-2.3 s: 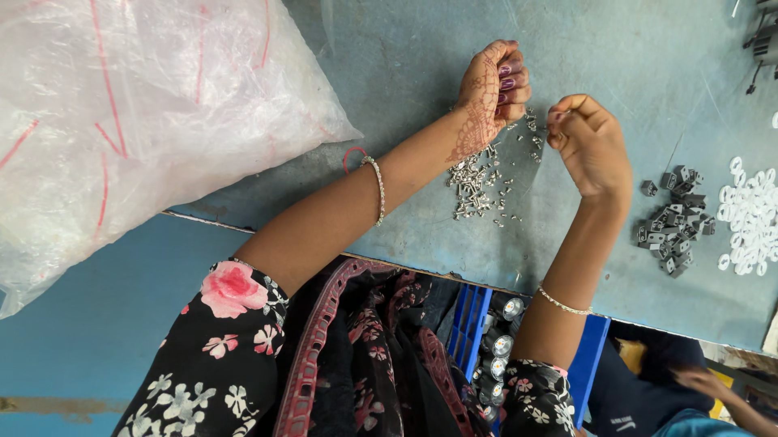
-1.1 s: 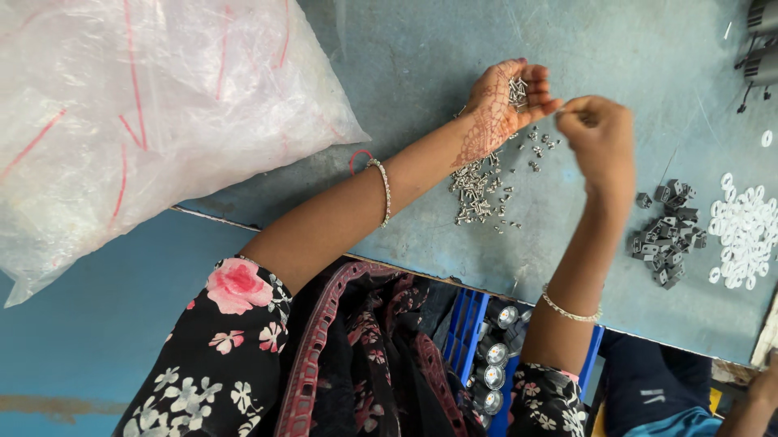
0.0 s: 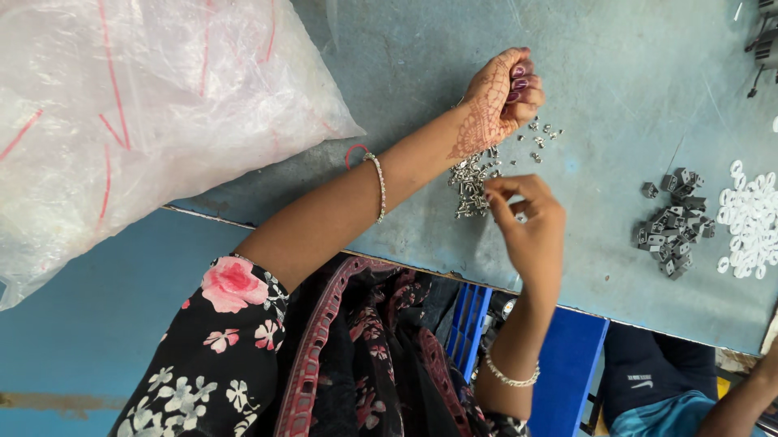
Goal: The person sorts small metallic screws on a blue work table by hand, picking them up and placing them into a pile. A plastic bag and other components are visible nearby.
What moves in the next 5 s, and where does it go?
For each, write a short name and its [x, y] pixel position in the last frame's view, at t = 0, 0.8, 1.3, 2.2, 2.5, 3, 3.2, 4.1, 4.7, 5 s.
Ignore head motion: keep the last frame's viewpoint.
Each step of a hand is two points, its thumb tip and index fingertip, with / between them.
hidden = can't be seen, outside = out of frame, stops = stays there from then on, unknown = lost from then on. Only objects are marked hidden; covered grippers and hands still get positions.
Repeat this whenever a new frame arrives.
right hand: [492, 194]/[491, 183] [506, 198]/[509, 193] [481, 202]/[486, 200] [493, 187]/[493, 183] [500, 195]/[491, 181] [472, 199]/[477, 182] [469, 198]/[472, 184] [486, 195]/[490, 191] [480, 192]/[487, 183] [477, 192]/[483, 182]

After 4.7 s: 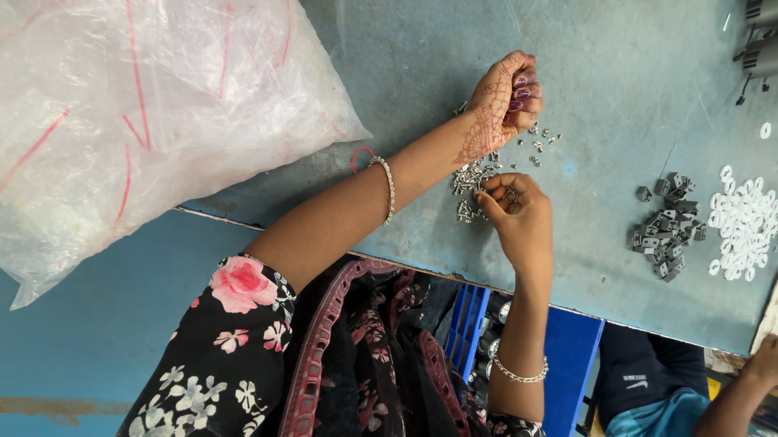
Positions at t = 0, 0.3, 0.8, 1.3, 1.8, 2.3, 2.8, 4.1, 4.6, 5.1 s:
left hand: [534, 57]/[511, 83] [534, 56]/[510, 82] [534, 54]/[511, 82] [534, 54]/[510, 80] [532, 56]/[507, 81] [533, 56]/[509, 81] [535, 54]/[510, 79] [534, 45]/[510, 72] [519, 23]/[496, 50] [515, 15]/[492, 44]
right hand: [479, 195]/[486, 186] [477, 195]/[483, 185] [471, 200]/[479, 191] [473, 194]/[481, 185] [536, 200]/[523, 190] [469, 206]/[473, 200] [479, 216]/[475, 209] [493, 157]/[497, 150] [526, 150]/[513, 154] [511, 167]/[503, 158]

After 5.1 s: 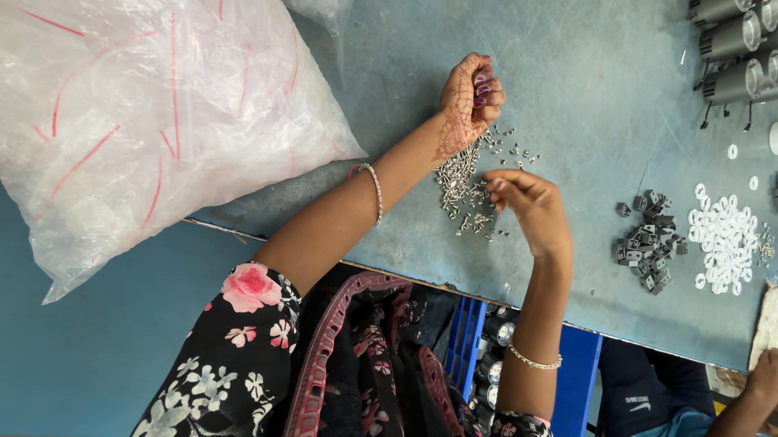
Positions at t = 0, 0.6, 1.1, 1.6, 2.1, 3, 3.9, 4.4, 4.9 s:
handful of small silver screws: hidden hidden hidden [499, 123] [516, 157] [496, 117] [468, 89] hidden hidden
pile of small silver screws: [463, 186] [463, 186] [463, 186] [463, 186] [463, 186] [463, 186] [508, 179] [523, 189] [523, 189]
left hand: [489, 57]/[471, 81] [492, 58]/[474, 83] [495, 59]/[476, 83] [511, 95]/[532, 109] [531, 129]/[537, 139] [508, 88]/[515, 100] [477, 62]/[468, 77] [453, 26]/[444, 50] [458, 15]/[452, 43]
right hand: [495, 184]/[487, 176] [478, 203]/[477, 198] [514, 181]/[508, 178] [592, 144]/[554, 139] [645, 148]/[562, 128] [507, 198]/[511, 195] [478, 216]/[504, 173] [473, 197]/[477, 190] [499, 150]/[487, 139]

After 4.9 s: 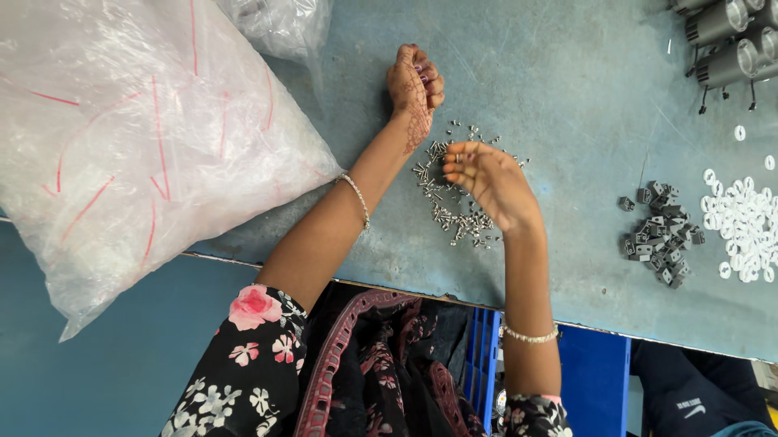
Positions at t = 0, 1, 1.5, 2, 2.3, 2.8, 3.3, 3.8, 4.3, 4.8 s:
right hand: [466, 158]/[453, 150] [445, 164]/[445, 160] [437, 166]/[442, 162] [433, 172]/[439, 169] [435, 168]/[440, 164] [423, 179]/[426, 167] [424, 168]/[430, 166] [447, 169]/[443, 172] [431, 177]/[440, 179] [461, 167]/[450, 164]

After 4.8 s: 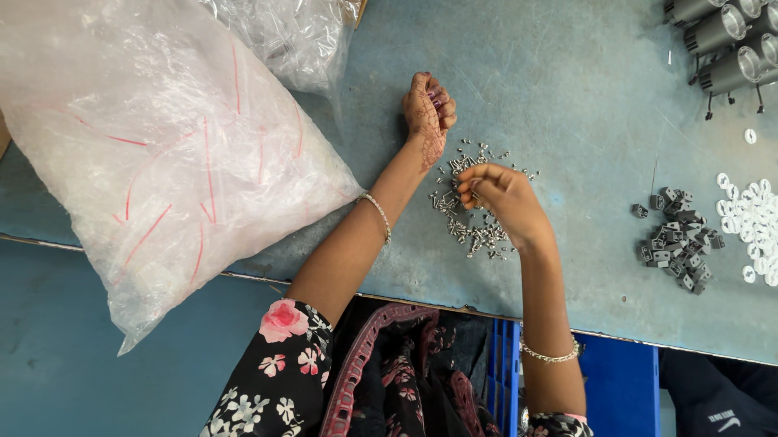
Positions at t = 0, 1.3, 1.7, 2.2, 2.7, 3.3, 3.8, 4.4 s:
right hand: [470, 183]/[459, 181] [431, 206]/[441, 203] [430, 209]/[435, 201] [441, 195]/[439, 194] [452, 197]/[453, 195] [477, 192]/[466, 190] [444, 208]/[444, 205] [455, 207]/[453, 200]

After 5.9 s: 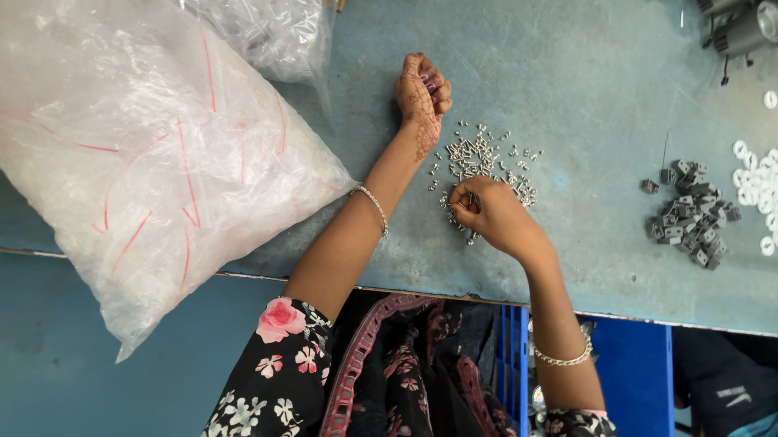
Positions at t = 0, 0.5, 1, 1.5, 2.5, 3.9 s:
left hand: [422, 52]/[421, 77] [422, 57]/[419, 84] [423, 58]/[420, 85] [423, 57]/[420, 84] [425, 57]/[420, 83] [466, 71]/[480, 76]
right hand: [457, 211]/[457, 203] [498, 216]/[494, 206] [455, 228]/[459, 219] [454, 219]/[443, 216] [483, 225]/[485, 215] [482, 106]/[467, 84]

